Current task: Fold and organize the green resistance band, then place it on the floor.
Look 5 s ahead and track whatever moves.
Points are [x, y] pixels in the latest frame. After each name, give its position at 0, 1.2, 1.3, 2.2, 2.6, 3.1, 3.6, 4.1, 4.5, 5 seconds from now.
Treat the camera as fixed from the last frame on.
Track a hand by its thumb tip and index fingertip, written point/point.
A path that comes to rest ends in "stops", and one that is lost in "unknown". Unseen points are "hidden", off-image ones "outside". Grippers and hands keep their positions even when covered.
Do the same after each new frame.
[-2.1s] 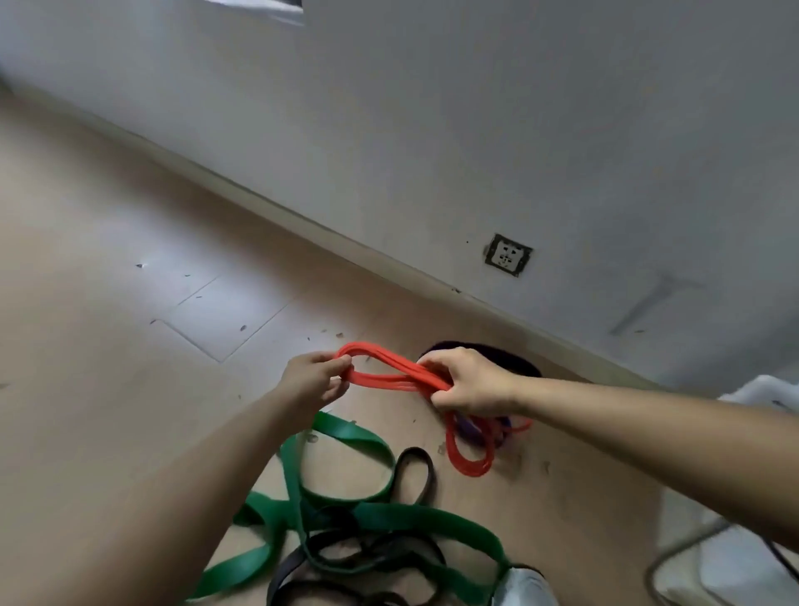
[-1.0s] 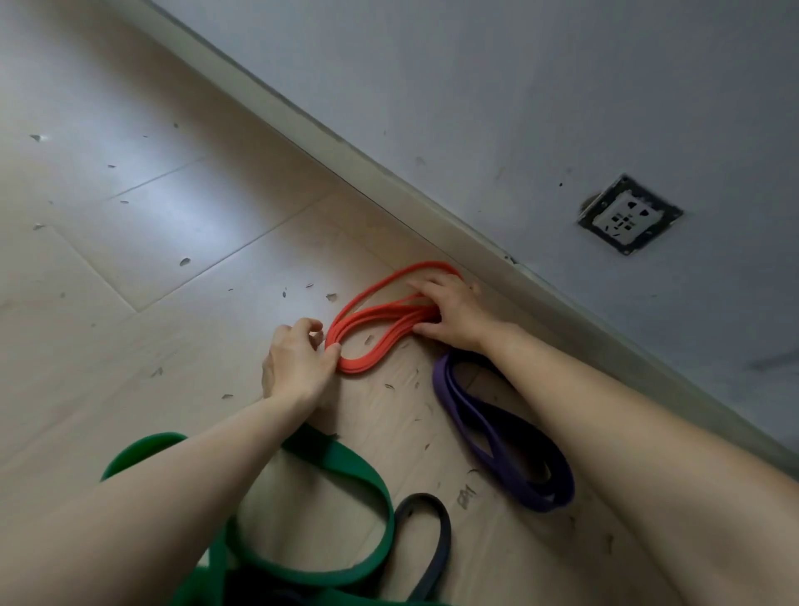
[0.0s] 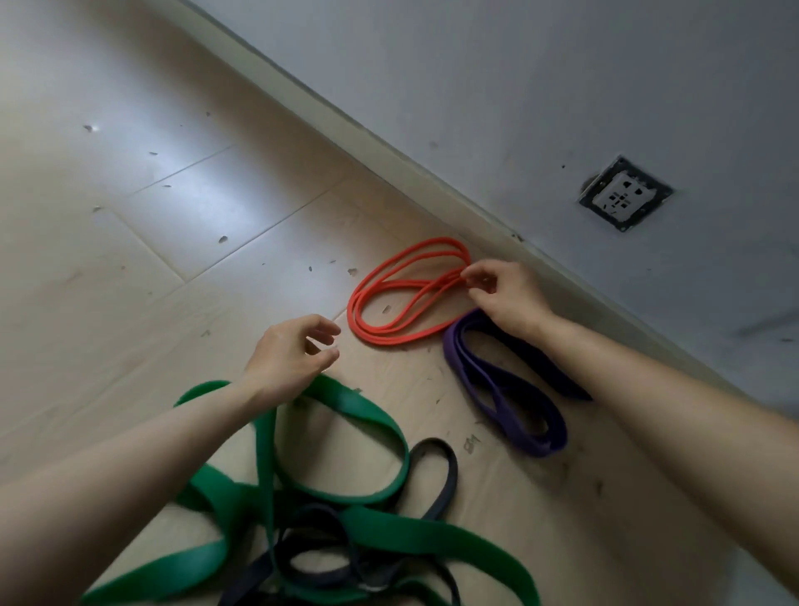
green resistance band: [312, 500] outside outside outside hidden outside outside outside outside outside
left hand: [337, 349]/[339, 332] outside outside unknown
right hand: [475, 294]/[461, 281] outside outside unknown

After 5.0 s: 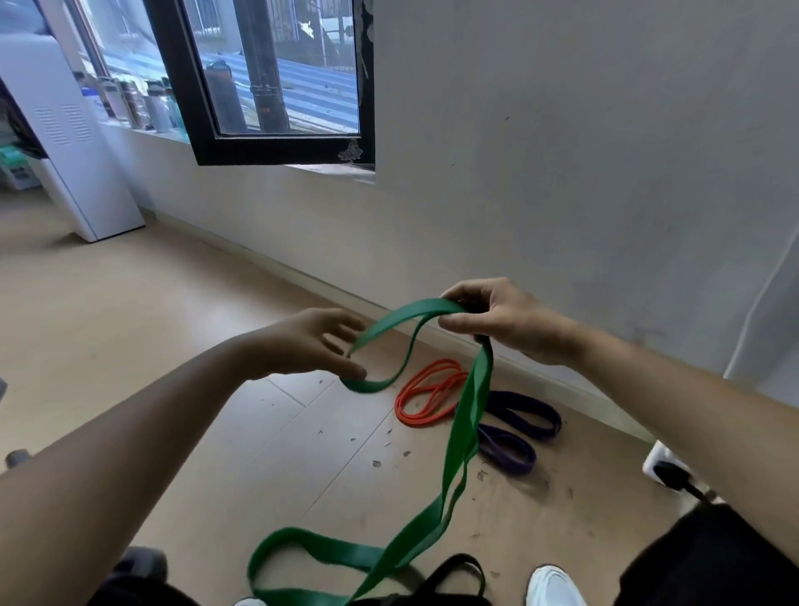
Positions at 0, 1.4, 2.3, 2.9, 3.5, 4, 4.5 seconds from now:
green resistance band: [459, 444] [452, 412] [416, 397] [442, 333] [436, 368] [417, 340] [410, 281]
left hand: [363, 373]/[370, 335] [393, 323]/[393, 316] [377, 266]/[381, 259] [381, 338]/[382, 324] [446, 300]/[440, 296] [388, 262]/[392, 252] [363, 300]/[362, 288]
right hand: [440, 322]/[434, 315] [454, 303]/[447, 277] [402, 368]/[399, 354] [469, 284]/[460, 281] [440, 341]/[429, 322] [414, 350]/[415, 338] [456, 289]/[448, 272]

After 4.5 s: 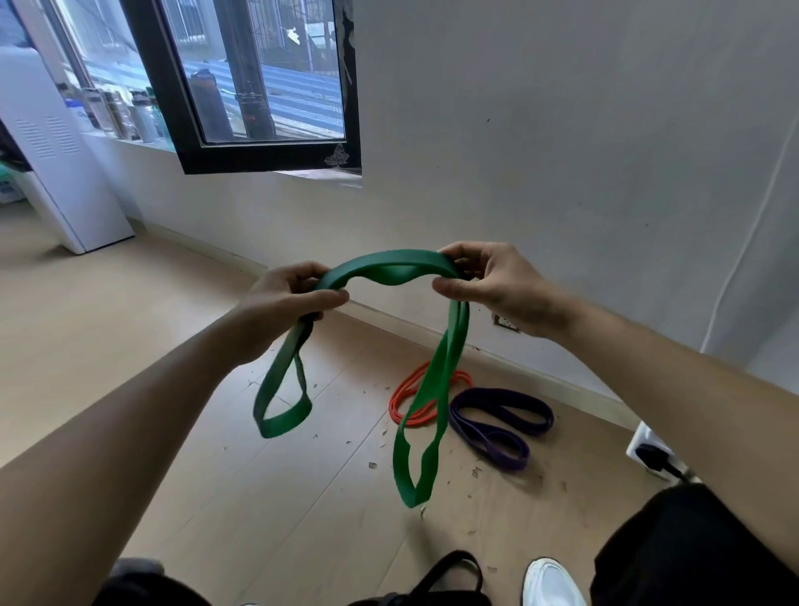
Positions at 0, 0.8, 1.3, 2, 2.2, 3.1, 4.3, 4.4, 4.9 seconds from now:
green resistance band: [393, 281] [413, 396] [403, 365] [388, 310] [385, 301] [370, 332] [348, 343] [341, 343] [366, 385]
left hand: [347, 301]/[347, 290] [410, 345]/[400, 328] [411, 289]/[401, 287] [349, 301]/[344, 300] [347, 298]/[345, 298] [339, 226]/[336, 229] [298, 273]/[291, 283] [304, 284]/[298, 289] [372, 313]/[362, 314]
right hand: [438, 288]/[431, 272] [422, 330]/[415, 309] [412, 361]/[406, 340] [459, 357]/[453, 355] [451, 342]/[453, 333] [447, 400]/[435, 377] [490, 331]/[501, 309] [493, 354]/[496, 332] [454, 341]/[450, 323]

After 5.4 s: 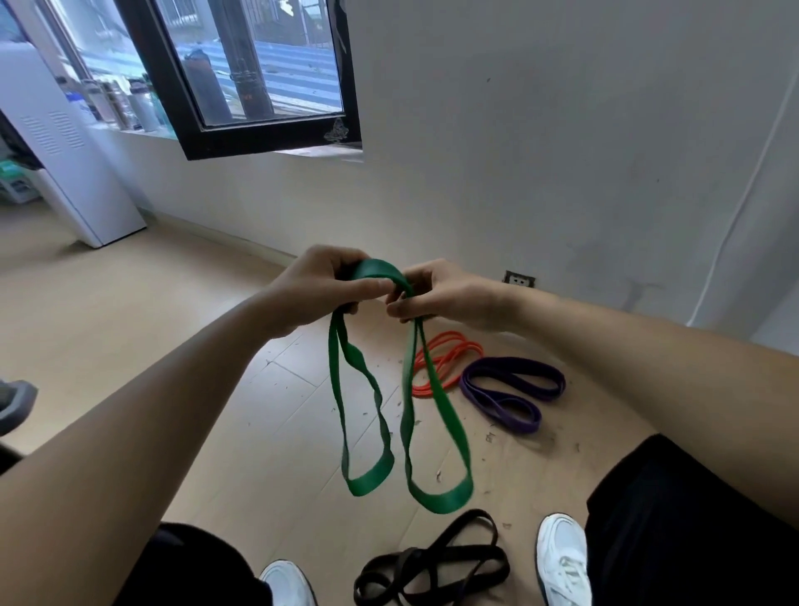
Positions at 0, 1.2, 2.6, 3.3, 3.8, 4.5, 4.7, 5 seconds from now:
green resistance band: [397, 350] [400, 344] [396, 308] [428, 308] [416, 319] [399, 294] [398, 296] [395, 319]
left hand: [389, 285]/[385, 286] [400, 240]/[405, 231] [314, 199]/[321, 182] [318, 325]/[328, 303] [415, 318]/[400, 310] [388, 289]/[379, 284] [392, 278]/[381, 280] [391, 260]/[382, 268]
right hand: [392, 309]/[386, 302] [385, 310]/[376, 289] [390, 244]/[361, 292] [419, 311]/[408, 296] [426, 320]/[411, 292] [434, 293]/[419, 280] [426, 296]/[419, 277] [401, 317]/[387, 290]

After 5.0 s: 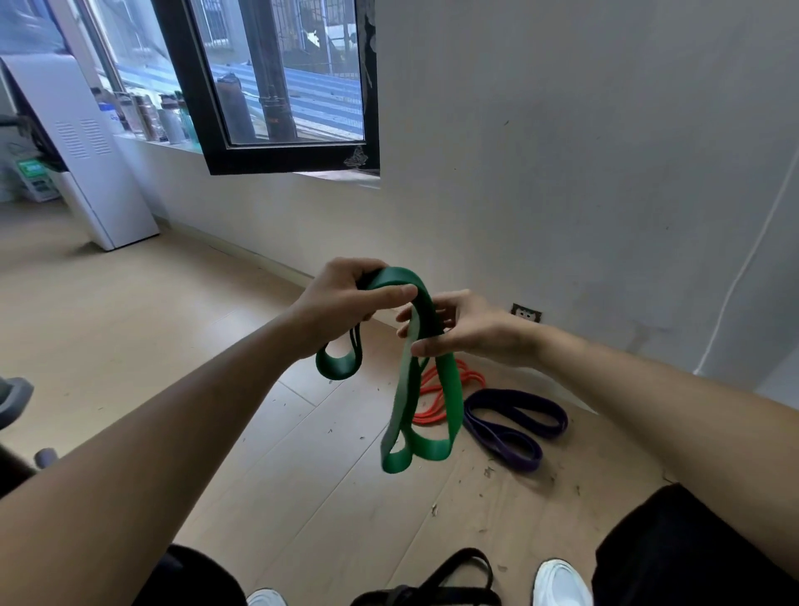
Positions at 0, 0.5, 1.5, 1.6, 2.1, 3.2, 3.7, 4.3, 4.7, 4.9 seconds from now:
green resistance band: [409, 350] [400, 294] [419, 322] [415, 322] [403, 345] [410, 368] [427, 352] [457, 341] [492, 372] [490, 386]
left hand: [412, 293]/[401, 299] [355, 317]/[361, 308] [400, 306]/[399, 308] [390, 298]/[392, 300] [403, 278]/[401, 285] [373, 272]/[391, 288] [381, 261]/[393, 272] [375, 261]/[393, 277] [429, 354]/[426, 306] [454, 388]/[453, 333]
right hand: [416, 349]/[402, 320] [433, 309]/[428, 290] [455, 346]/[446, 332] [460, 342]/[450, 330] [420, 366]/[404, 330] [388, 381]/[402, 323] [408, 372]/[423, 301] [447, 344]/[435, 291] [469, 371]/[445, 331] [466, 385]/[440, 344]

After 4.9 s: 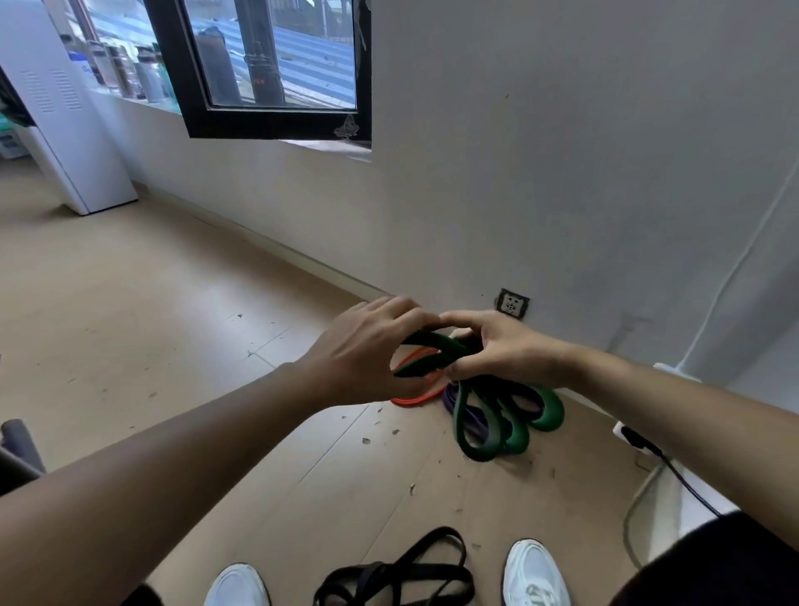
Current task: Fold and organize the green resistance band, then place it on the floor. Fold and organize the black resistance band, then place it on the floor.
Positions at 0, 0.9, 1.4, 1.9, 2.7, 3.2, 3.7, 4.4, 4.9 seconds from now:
green resistance band: [474, 375] [421, 385] [431, 468] [404, 423] [402, 430] [399, 432] [393, 430] stops
black resistance band: [399, 575] [399, 575] [399, 575] [399, 575] [399, 575] [399, 575] [399, 575] outside [421, 602]
left hand: [437, 375]/[438, 319] [404, 380]/[395, 373] [414, 460]/[411, 449] [391, 426]/[387, 409] [371, 450]/[371, 412] [367, 451]/[368, 417] [375, 510]/[371, 493] outside/[358, 594] [394, 527]/[395, 525]
right hand: [449, 373]/[425, 329] [439, 412]/[434, 377] [438, 475]/[441, 460] [416, 429]/[420, 415] [423, 459]/[428, 437] [431, 470]/[431, 433] [430, 524]/[425, 494] [448, 557]/[440, 554] [458, 541]/[439, 499]

